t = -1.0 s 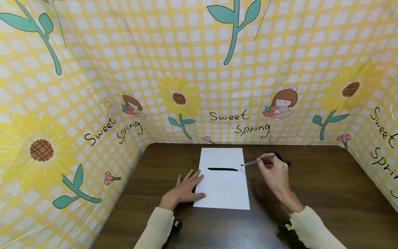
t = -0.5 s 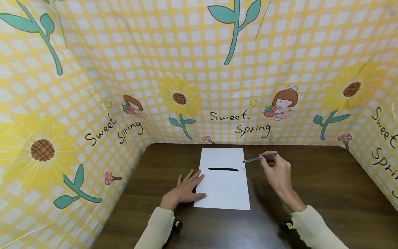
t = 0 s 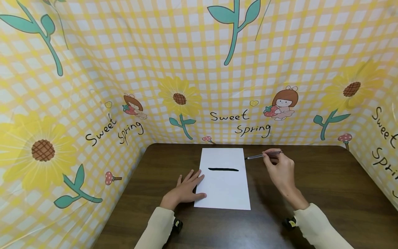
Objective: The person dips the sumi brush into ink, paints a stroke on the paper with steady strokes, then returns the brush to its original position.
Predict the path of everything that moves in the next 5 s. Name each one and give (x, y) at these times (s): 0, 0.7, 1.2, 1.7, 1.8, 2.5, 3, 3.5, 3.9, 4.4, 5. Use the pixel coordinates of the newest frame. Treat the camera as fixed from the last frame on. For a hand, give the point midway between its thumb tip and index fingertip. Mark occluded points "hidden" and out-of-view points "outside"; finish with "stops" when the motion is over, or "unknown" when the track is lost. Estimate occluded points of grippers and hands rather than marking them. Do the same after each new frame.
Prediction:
slender sumi ink brush: (264, 156) (269, 152) (274, 152) (277, 152) (278, 153) (282, 155) (283, 158) (282, 162) (282, 165) (283, 169) (284, 173)
right hand: (257, 152) (262, 150) (265, 150) (267, 151) (268, 152) (271, 154) (271, 156) (271, 162) (271, 165) (272, 172) (274, 175)

